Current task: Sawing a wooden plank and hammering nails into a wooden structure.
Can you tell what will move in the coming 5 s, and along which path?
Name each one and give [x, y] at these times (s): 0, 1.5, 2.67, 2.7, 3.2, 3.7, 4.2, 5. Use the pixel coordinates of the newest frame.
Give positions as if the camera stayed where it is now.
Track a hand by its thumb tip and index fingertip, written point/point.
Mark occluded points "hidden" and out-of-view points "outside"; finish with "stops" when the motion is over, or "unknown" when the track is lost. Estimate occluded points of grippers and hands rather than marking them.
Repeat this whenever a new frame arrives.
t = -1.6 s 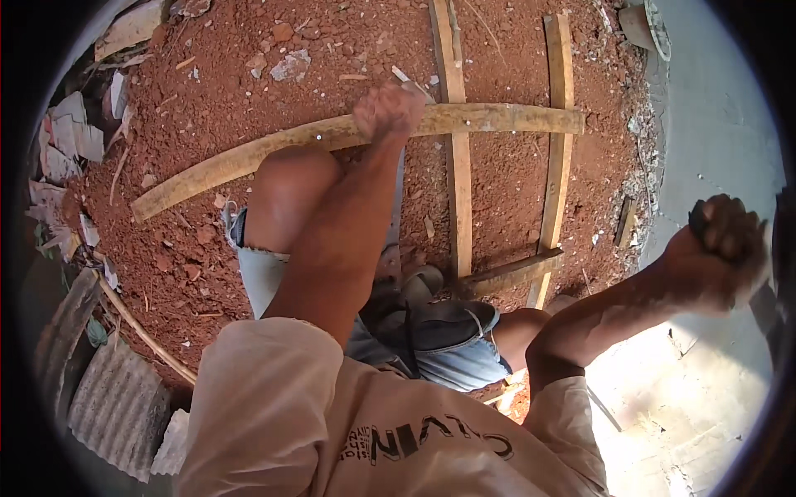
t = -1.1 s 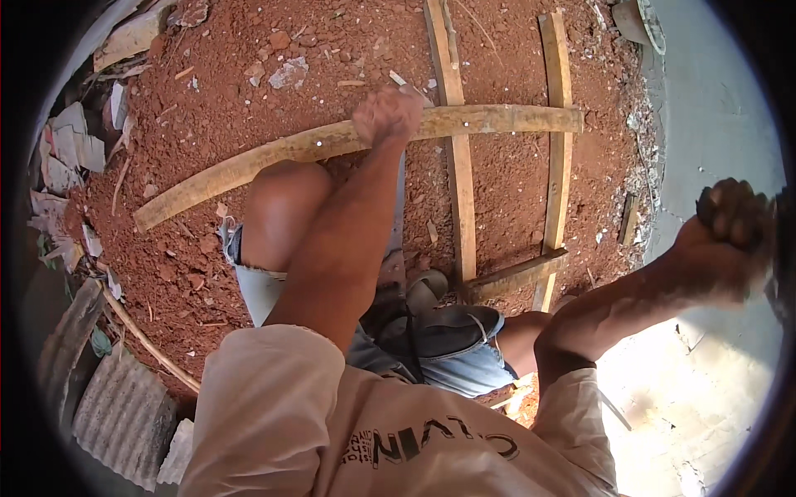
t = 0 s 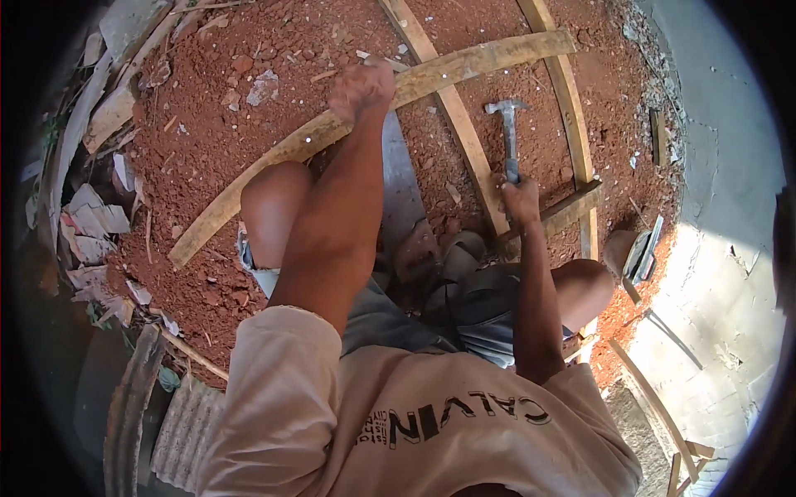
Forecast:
claw hammer: [510, 139] [526, 159] [515, 139] [518, 133] [503, 90] [481, 100] [642, 159] [672, 78]
small metal nail: hidden [548, 222] [436, 55] [434, 56] [441, 57] [440, 62] [441, 71] [441, 71]
left hand: [371, 62]/[360, 78] [445, 135]/[447, 131] [442, 58]/[431, 59] [442, 57]/[431, 58] [448, 60]/[430, 67] [440, 68]/[433, 65] [360, 79]/[340, 94] [358, 82]/[341, 95]
right hand: [503, 180]/[506, 186] [551, 232]/[544, 223] [505, 163]/[501, 162] [506, 162]/[503, 159] [503, 147]/[497, 141] [496, 137]/[495, 152] [579, 170]/[549, 159] [660, 165]/[615, 167]

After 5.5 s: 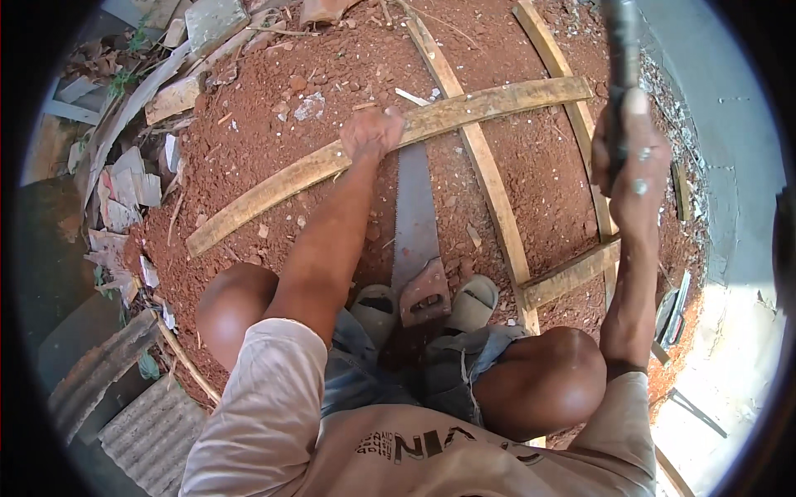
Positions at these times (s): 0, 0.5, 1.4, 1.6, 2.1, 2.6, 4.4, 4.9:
claw hammer: [622, 62] [650, 47] [498, 133] [720, 65] [695, 38] [695, 36] [538, 212] [538, 212]
right hand: [630, 122]/[607, 147] [653, 131]/[628, 157] [514, 158]/[521, 168] [723, 102]/[681, 96] [709, 94]/[662, 104] [685, 98]/[649, 112] [437, 301]/[441, 292] [434, 300]/[447, 288]

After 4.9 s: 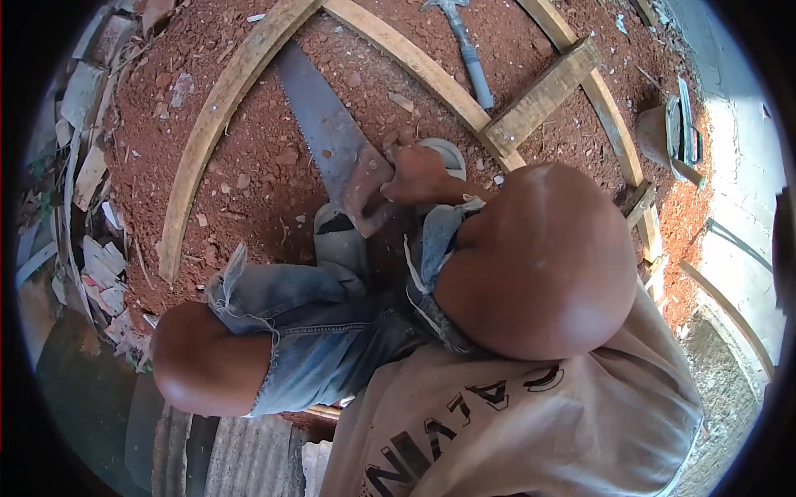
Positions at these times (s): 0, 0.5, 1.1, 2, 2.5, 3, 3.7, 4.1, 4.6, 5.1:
hand saw: [330, 134] [355, 99] [354, 95] [352, 94] [350, 95] [334, 84] [432, 35] [379, 26] [387, 31] [393, 43]
right hand: [390, 192]/[402, 172] [423, 146]/[416, 123] [429, 143]/[419, 121] [428, 123]/[418, 115] [419, 118]/[410, 114] [426, 119]/[413, 77] [529, 121]/[517, 95] [445, 96]/[439, 58] [465, 96]/[449, 53] [438, 87]/[415, 46]

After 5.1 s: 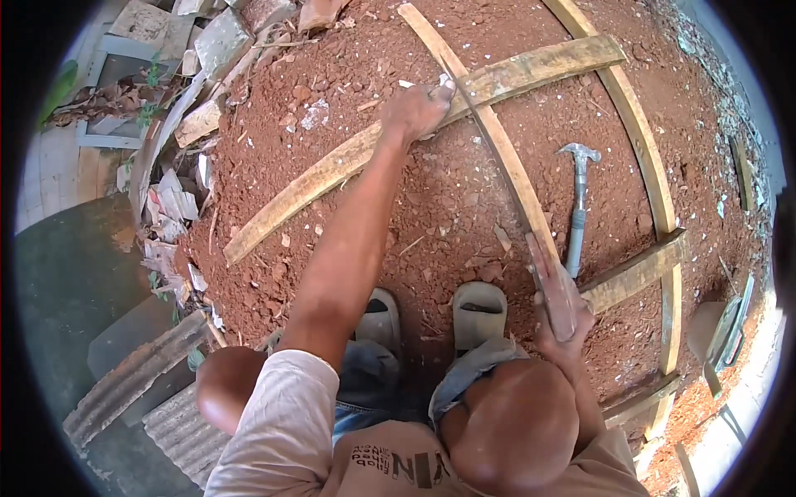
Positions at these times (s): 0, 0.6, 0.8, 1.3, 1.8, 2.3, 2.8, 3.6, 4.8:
hand saw: [520, 205] [476, 107] [479, 111] [470, 95] [471, 98] [476, 108] [477, 109] [481, 117] [463, 88]
right hand: [537, 268]/[536, 225] [504, 184]/[505, 147] [510, 206]/[513, 165] [505, 195]/[501, 147] [497, 168]/[501, 132] [499, 176]/[506, 143] [495, 177]/[500, 150] [497, 178]/[502, 151] [479, 151]/[489, 109]

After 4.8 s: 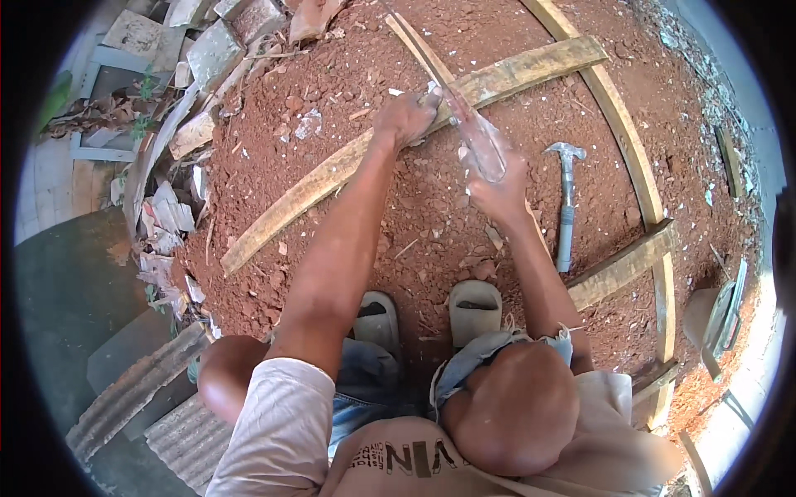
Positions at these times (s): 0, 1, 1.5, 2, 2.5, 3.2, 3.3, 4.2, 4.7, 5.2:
hand saw: [450, 94] [481, 147] [473, 133] [467, 117] [474, 136] [515, 215] [470, 127] [520, 219] [518, 213] [500, 186]
left hand: [439, 94]/[417, 107] [423, 85]/[411, 119] [416, 92]/[408, 118] stops
right hand: [468, 154]/[476, 114] [510, 238]/[513, 197] [501, 225]/[504, 187] [505, 195]/[505, 154] [511, 226]/[511, 187] [531, 269]/[530, 225] [494, 195]/[492, 161] [537, 301]/[538, 262] [541, 291]/[542, 253] [528, 274]/[530, 232]

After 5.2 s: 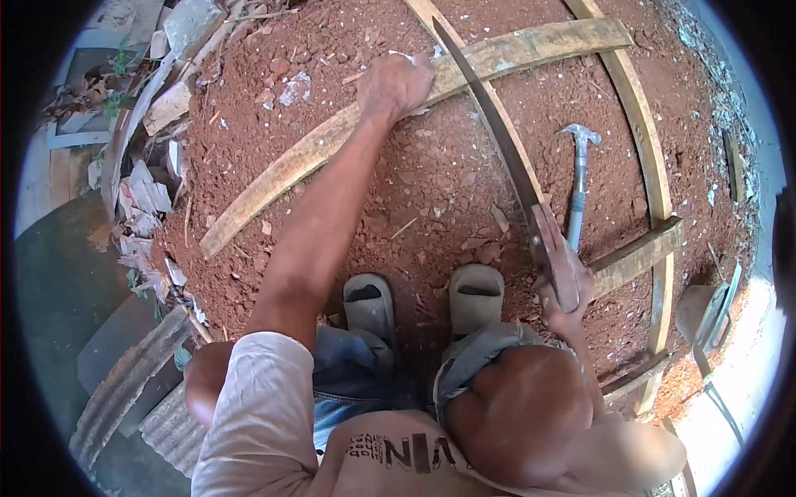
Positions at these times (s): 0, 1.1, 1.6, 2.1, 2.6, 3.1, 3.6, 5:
hand saw: [516, 168] [549, 73] [543, 102] [539, 100] [512, 149] [479, 91] [475, 81] [520, 180]
left hand: [423, 58]/[406, 79] [400, 56]/[389, 69] [676, 118]/[673, 108] unknown
right hand: [542, 265]/[546, 220] [583, 165]/[587, 125] [562, 185]/[568, 155] [559, 175]/[553, 142] [542, 252]/[551, 201] [506, 180]/[510, 129] [506, 171]/[509, 119] [539, 263]/[539, 209]

